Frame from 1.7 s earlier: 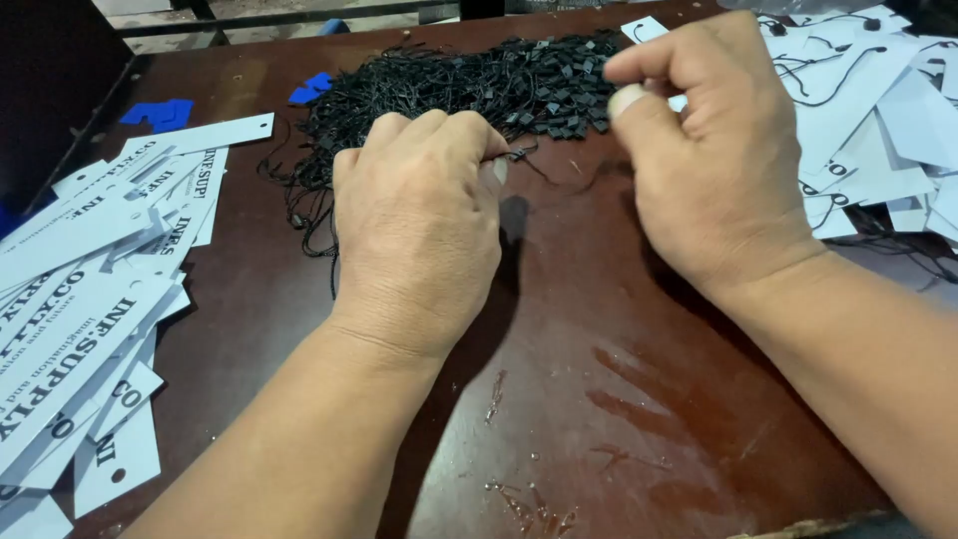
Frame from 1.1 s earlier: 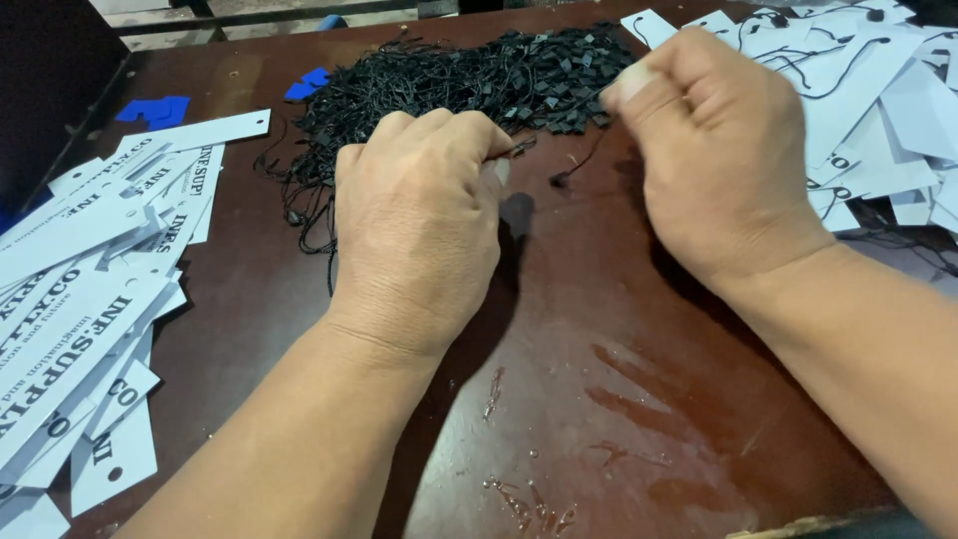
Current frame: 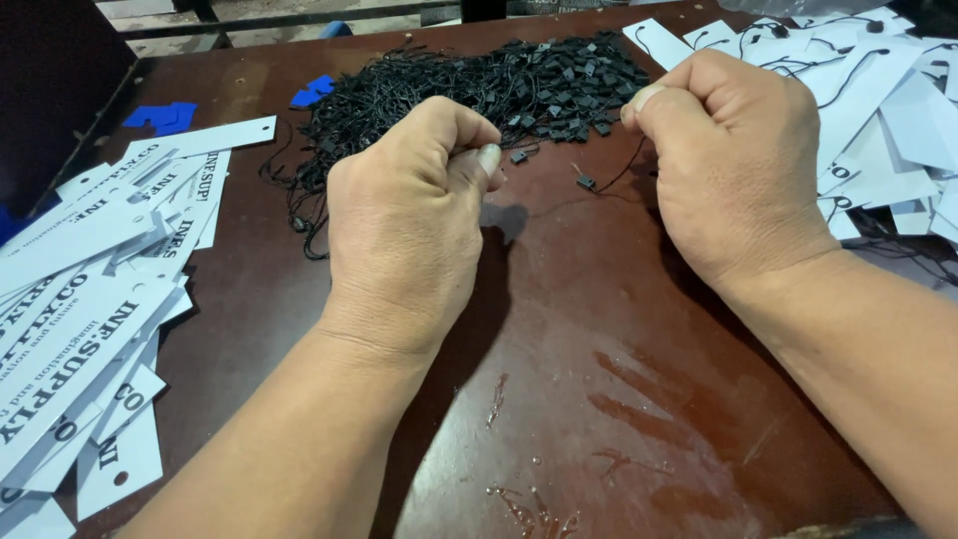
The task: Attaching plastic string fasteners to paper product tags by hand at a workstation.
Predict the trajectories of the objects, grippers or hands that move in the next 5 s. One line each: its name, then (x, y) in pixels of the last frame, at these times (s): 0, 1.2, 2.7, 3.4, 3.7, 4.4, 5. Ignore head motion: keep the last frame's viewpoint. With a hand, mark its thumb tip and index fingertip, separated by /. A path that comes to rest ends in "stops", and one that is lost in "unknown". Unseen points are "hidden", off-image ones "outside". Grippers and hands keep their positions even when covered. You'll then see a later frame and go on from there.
black string fastener: (620, 171) (527, 168) (548, 169) (552, 171) (554, 168) (554, 165) (564, 151)
white printed paper tag: hidden hidden hidden hidden (78, 241) (18, 94) (544, 224)
left hand: (477, 157)/(498, 161) (525, 179)/(534, 117) (119, 228)/(61, 198) (107, 222)/(79, 217) (59, 189)/(80, 227) outside (532, 199)/(562, 162)
right hand: (648, 107)/(633, 137) (558, 203)/(529, 182) (561, 169)/(560, 186) (565, 171)/(561, 193) (563, 171)/(563, 190) (567, 166)/(566, 185) (568, 154)/(578, 174)

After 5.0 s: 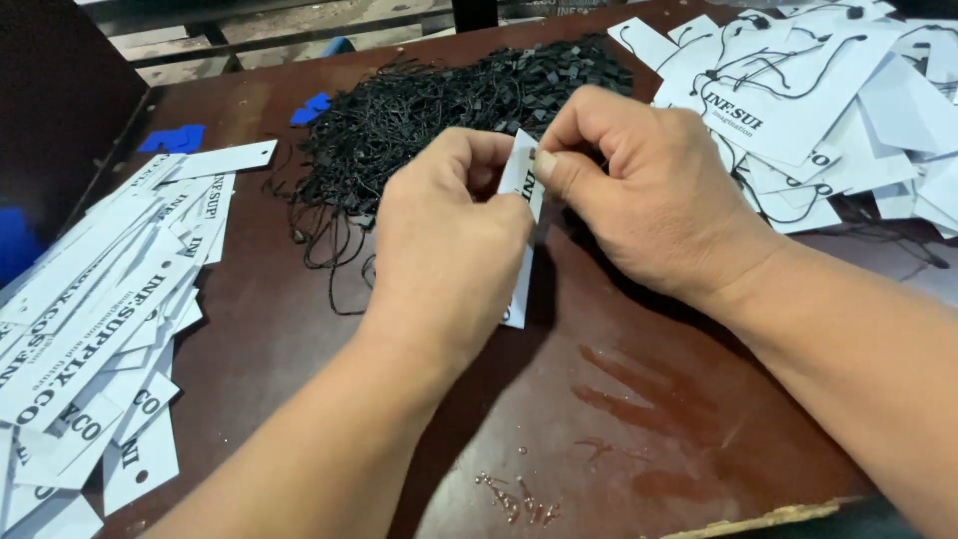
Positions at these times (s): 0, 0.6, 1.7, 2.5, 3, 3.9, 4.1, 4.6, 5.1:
black string fastener: (539, 154) (537, 157) (528, 186) (540, 134) (566, 112) (610, 66) (637, 30) (731, 1) hidden
white printed paper tag: (521, 225) (510, 238) (585, 261) (581, 203) (593, 180) (613, 118) (629, 88) (747, 65) (898, 41)
left hand: (507, 201)/(536, 165) (517, 220)/(553, 168) (503, 189)/(507, 201) (436, 145)/(428, 157) (398, 134)/(374, 142) (497, 205)/(505, 229) (502, 211)/(514, 230) (509, 195)/(520, 202) (465, 164)/(485, 164)
right hand: (543, 157)/(553, 175) (542, 160)/(545, 179) (536, 189)/(526, 204) (571, 137)/(567, 157) (599, 118)/(598, 128) (663, 83)/(638, 50) (666, 80)/outside (761, 62)/(755, 1) outside

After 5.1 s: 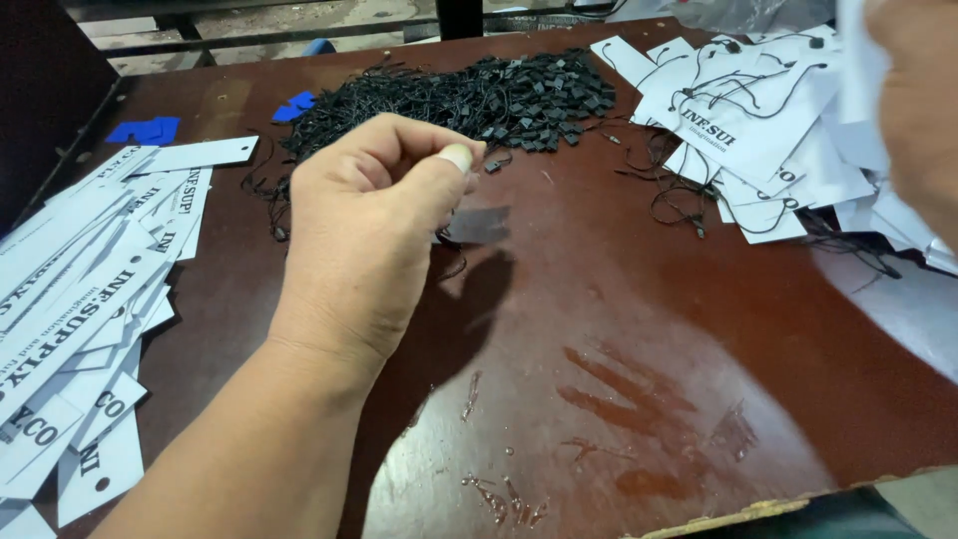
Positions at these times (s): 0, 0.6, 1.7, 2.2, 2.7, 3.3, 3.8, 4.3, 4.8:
white printed paper tag: (859, 67) (871, 102) stops
black string fastener: hidden hidden (501, 162) (493, 195) (527, 154) (467, 182) (500, 196) (511, 199) (515, 190)
left hand: (460, 164)/(479, 165) (415, 179)/(436, 179) (482, 207)/(497, 118) (508, 221)/(523, 135) (470, 189)/(485, 195) (446, 166)/(455, 182) (485, 197)/(488, 194) (489, 199)/(502, 193) (469, 187)/(482, 191)
right hand: (888, 14)/(919, 53) (554, 157)/(530, 131) (520, 172)/(535, 180) (489, 184)/(514, 195) (592, 93)/(599, 116) (636, 117)/(619, 94) (497, 200)/(500, 211) (504, 205)/(482, 141) (549, 153)/(553, 183)

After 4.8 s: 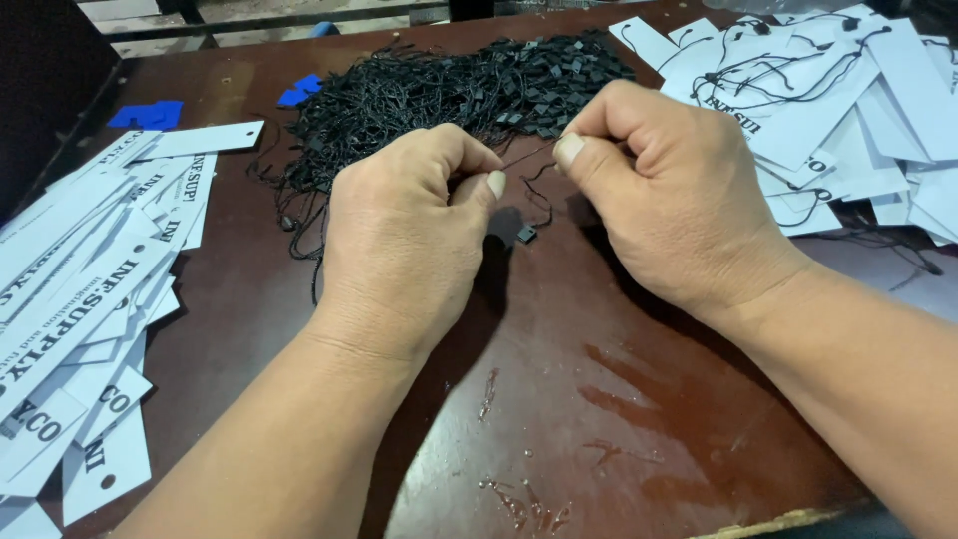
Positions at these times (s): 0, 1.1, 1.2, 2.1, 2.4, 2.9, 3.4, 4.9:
black string fastener: (536, 183) (538, 177) (538, 177) (527, 212) (528, 216) (552, 213) stops
left hand: (488, 179)/(501, 183) (468, 183)/(491, 164) (475, 182)/(491, 160) (511, 185)/(524, 138) (510, 190)/(534, 158) (230, 176)/(191, 164) (168, 270)/(86, 278) (175, 271)/(77, 288)
right hand: (573, 143)/(576, 175) (602, 149)/(583, 183) (604, 148)/(584, 177) (508, 201)/(519, 212) (516, 196)/(529, 211) (561, 158)/(562, 177) (568, 162)/(574, 179) (570, 167)/(544, 171)

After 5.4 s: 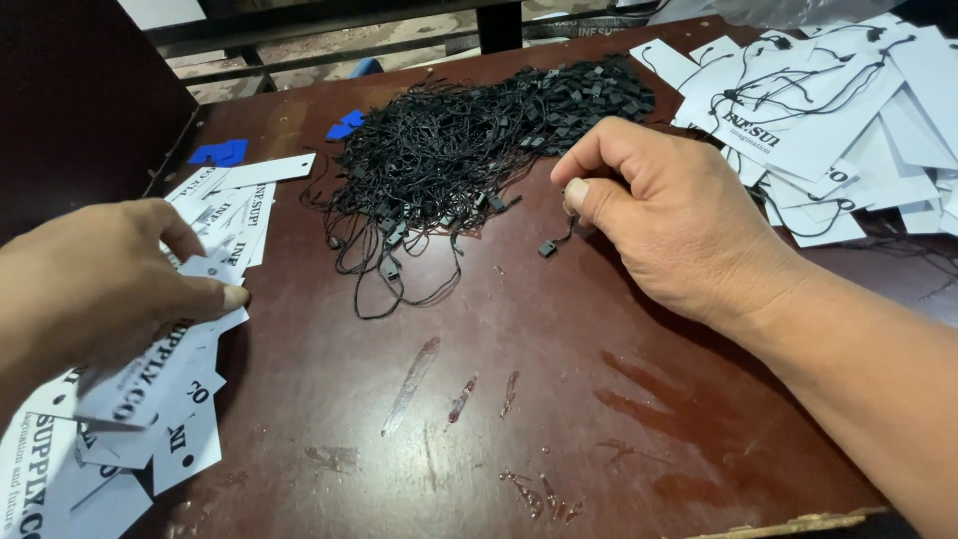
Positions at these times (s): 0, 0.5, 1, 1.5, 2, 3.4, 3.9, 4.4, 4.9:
black string fastener: (569, 229) (566, 229) (568, 210) (557, 191) (560, 188) (573, 156) (629, 117) (634, 117) (623, 126)
white printed paper tag: (162, 347) (360, 255) (546, 283) (557, 278) (557, 272) (611, 208) (642, 169) (647, 166) (637, 173)
left hand: (246, 292)/(194, 276) (375, 151)/(373, 201) (535, 207)/(555, 213) (544, 193)/(556, 199) (568, 197)/(564, 198) (417, 146)/(451, 153) (465, 206)/(479, 225) (492, 225)/(470, 260) (353, 90)/(355, 78)
right hand: (580, 190)/(556, 194) (577, 181)/(564, 195) (569, 178)/(575, 194) (561, 186)/(573, 197) (563, 184)/(566, 198) (612, 157)/(612, 161) (662, 124)/(666, 114) (664, 121)/(663, 96) (651, 130)/(649, 113)

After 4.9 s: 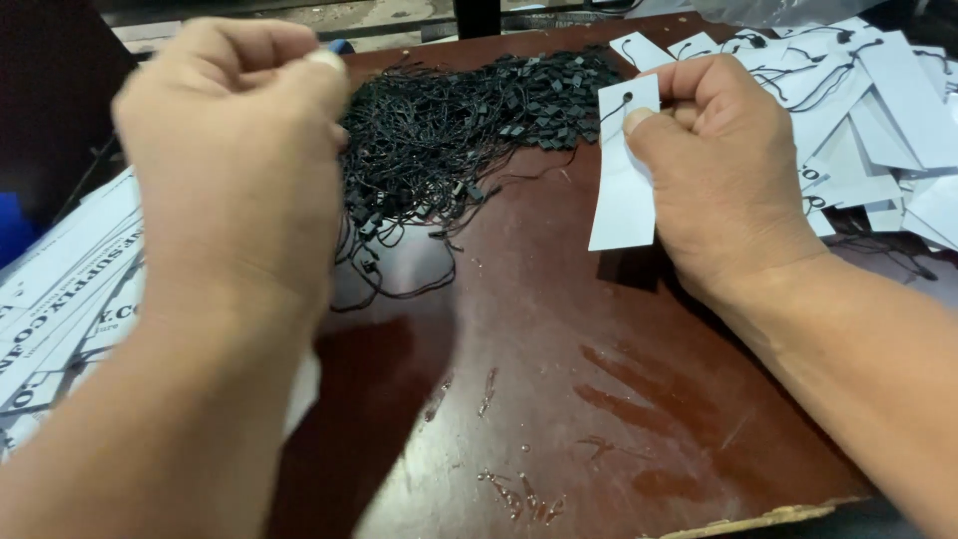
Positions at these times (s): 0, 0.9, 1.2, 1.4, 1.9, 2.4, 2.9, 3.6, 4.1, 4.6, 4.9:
black string fastener: (612, 115) (740, 88) (784, 79) stops
white printed paper tag: (624, 165) (781, 144) (838, 136) stops
black string fastener: hidden hidden hidden (490, 207) (518, 178) (534, 176) (576, 130) (617, 123) (602, 136) (514, 180) (517, 189)
left hand: (328, 64)/(330, 51) (330, 183)/(349, 170) (336, 187)/(352, 176) (346, 192)/(367, 188) (360, 188)/(377, 183) (464, 190)/(467, 130) (476, 158)/(480, 179) (428, 141)/(430, 168) (424, 154)/(440, 149) (492, 186)/(501, 153) (498, 188)/(491, 180)
right hand: (639, 122)/(637, 104) (716, 83)/(709, 44) (487, 204)/(467, 174) (497, 195)/(506, 205) (539, 152)/(558, 180) (536, 160)/(524, 161) (658, 95)/(647, 103) (673, 104)/(659, 84) (657, 118)/(643, 92) (540, 172)/(522, 112) (529, 180)/(519, 197)

